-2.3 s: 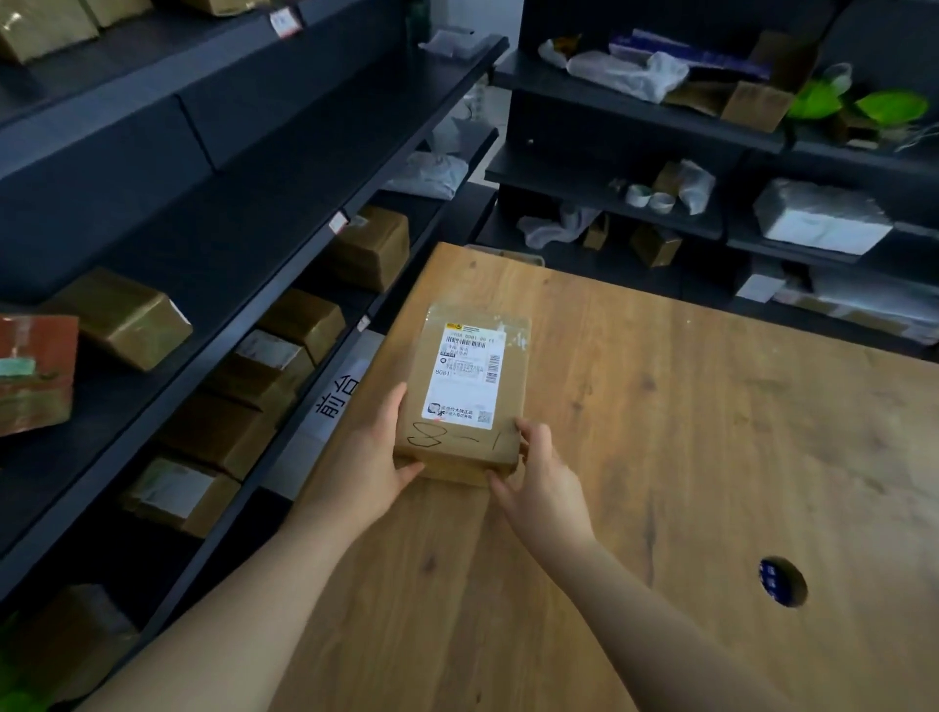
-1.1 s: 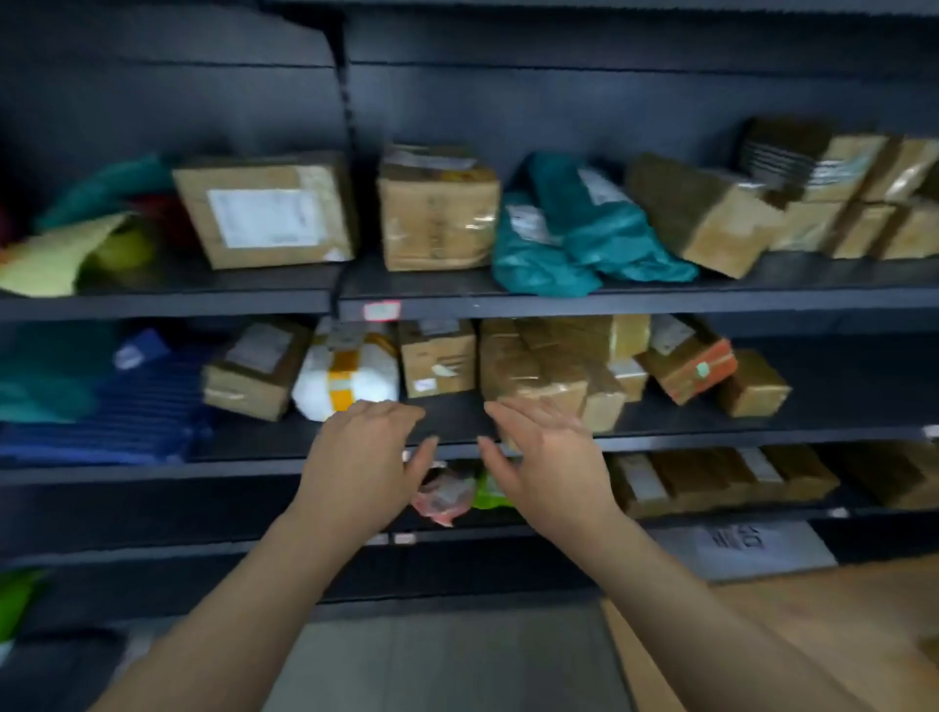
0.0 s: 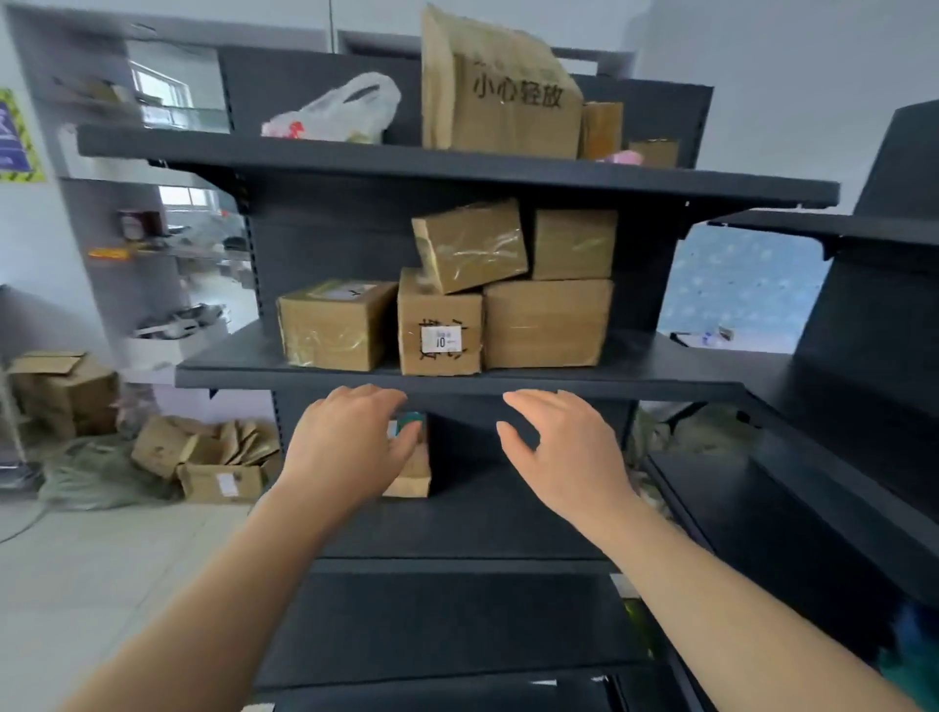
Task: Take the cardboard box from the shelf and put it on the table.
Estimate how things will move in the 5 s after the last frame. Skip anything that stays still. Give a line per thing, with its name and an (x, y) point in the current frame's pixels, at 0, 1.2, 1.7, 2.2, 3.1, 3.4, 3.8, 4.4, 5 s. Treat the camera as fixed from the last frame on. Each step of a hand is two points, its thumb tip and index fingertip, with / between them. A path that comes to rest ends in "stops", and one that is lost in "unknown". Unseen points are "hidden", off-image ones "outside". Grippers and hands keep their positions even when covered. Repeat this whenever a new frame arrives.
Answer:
cardboard box with green-and-white label: (337, 323) (305, 297) (232, 301) (171, 418) hidden hidden hidden hidden hidden
left hand: (423, 412)/(411, 384) (311, 333)/(298, 277) (265, 359)/(255, 279) (213, 482)/(246, 365) unknown
right hand: (505, 423)/(508, 397) (327, 319)/(356, 280) (286, 347)/(324, 289) (236, 487)/(315, 413) unknown

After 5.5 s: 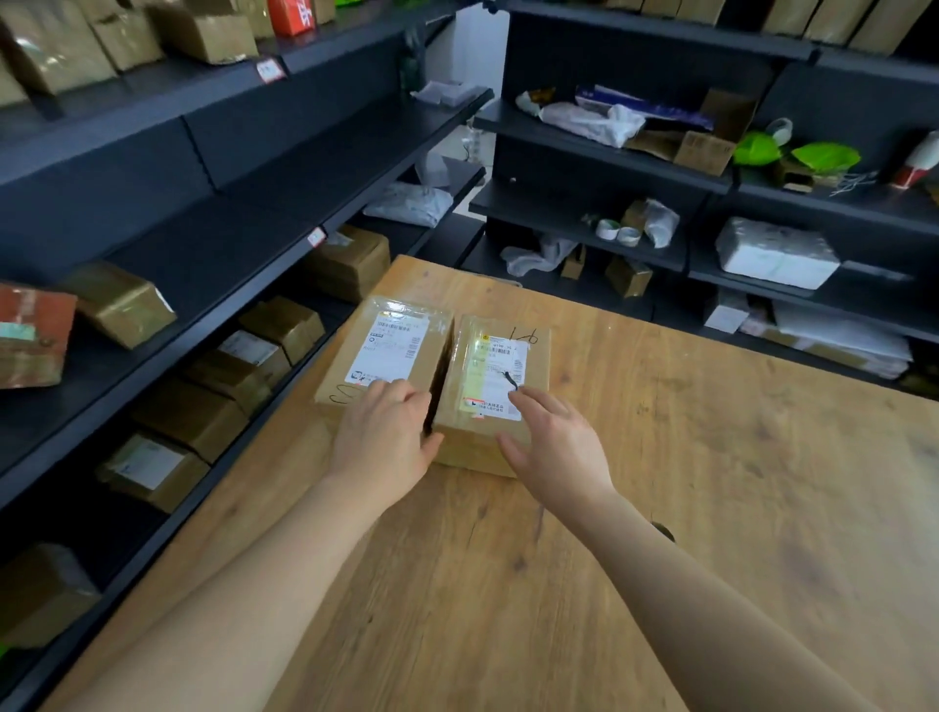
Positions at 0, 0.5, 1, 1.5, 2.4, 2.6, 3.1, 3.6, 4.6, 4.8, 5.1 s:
left hand: (444, 428)/(426, 406) (30, 615)/(1, 564) unknown
right hand: (504, 435)/(511, 398) (132, 559)/(124, 485) unknown

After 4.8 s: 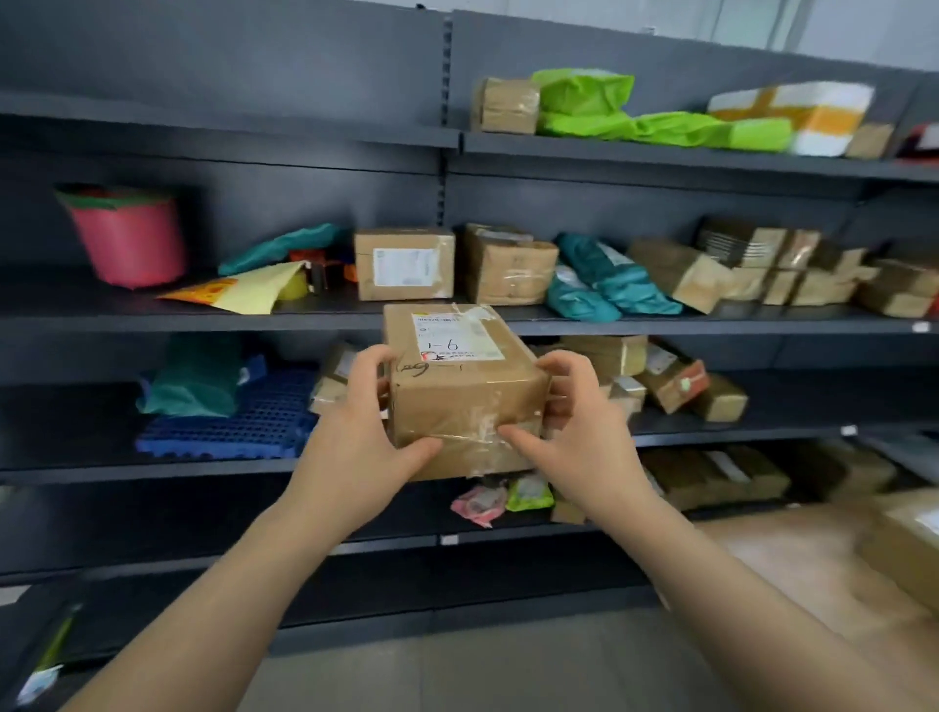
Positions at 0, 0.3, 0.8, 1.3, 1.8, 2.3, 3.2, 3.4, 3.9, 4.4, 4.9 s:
taped cardboard box with label marked 1-6: (464, 389) (691, 437) (860, 504) (886, 576) (881, 587) (870, 605) stops
left hand: (445, 440)/(405, 347) (678, 477)/(643, 380) (835, 511)/(825, 434) (855, 566)/(868, 507) (829, 572)/(841, 530) (829, 514)/(825, 496) (326, 451)/(311, 435) (129, 478)/(101, 468) outside outside outside
right hand: (499, 435)/(534, 364) (736, 478)/(778, 425) (904, 533)/outside (921, 600)/outside (895, 622)/(921, 602) (877, 559)/(888, 530) (382, 410)/(376, 373) (189, 422)/(182, 381) outside outside outside

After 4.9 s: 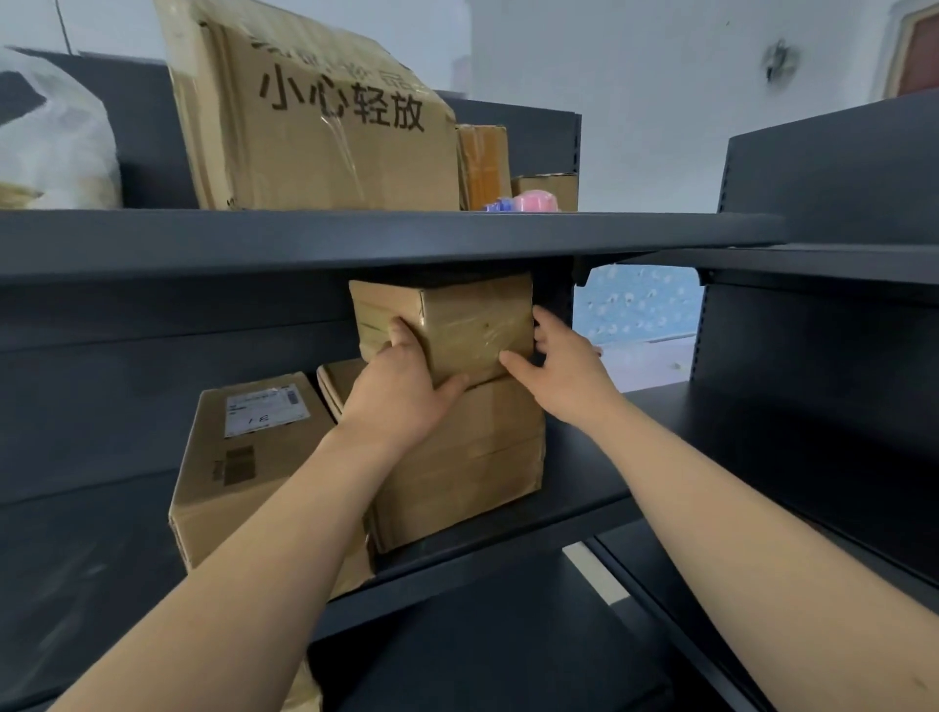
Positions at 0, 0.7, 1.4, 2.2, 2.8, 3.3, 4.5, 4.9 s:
cardboard box with label marked 8-1: (445, 327) (541, 380) outside hidden hidden hidden hidden hidden
left hand: (468, 367)/(397, 309) (539, 457)/(450, 353) outside unknown
right hand: (500, 355)/(514, 320) (587, 431)/(626, 362) outside unknown

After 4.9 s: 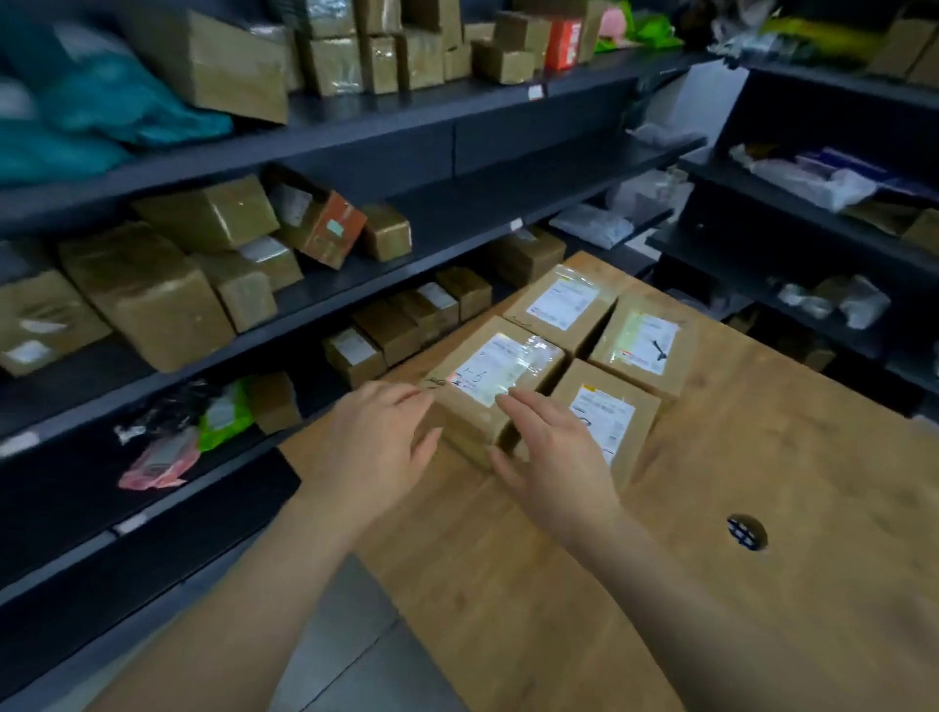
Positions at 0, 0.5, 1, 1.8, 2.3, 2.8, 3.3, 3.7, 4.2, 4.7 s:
left hand: (435, 431)/(432, 398) outside unknown
right hand: (490, 453)/(499, 404) outside unknown

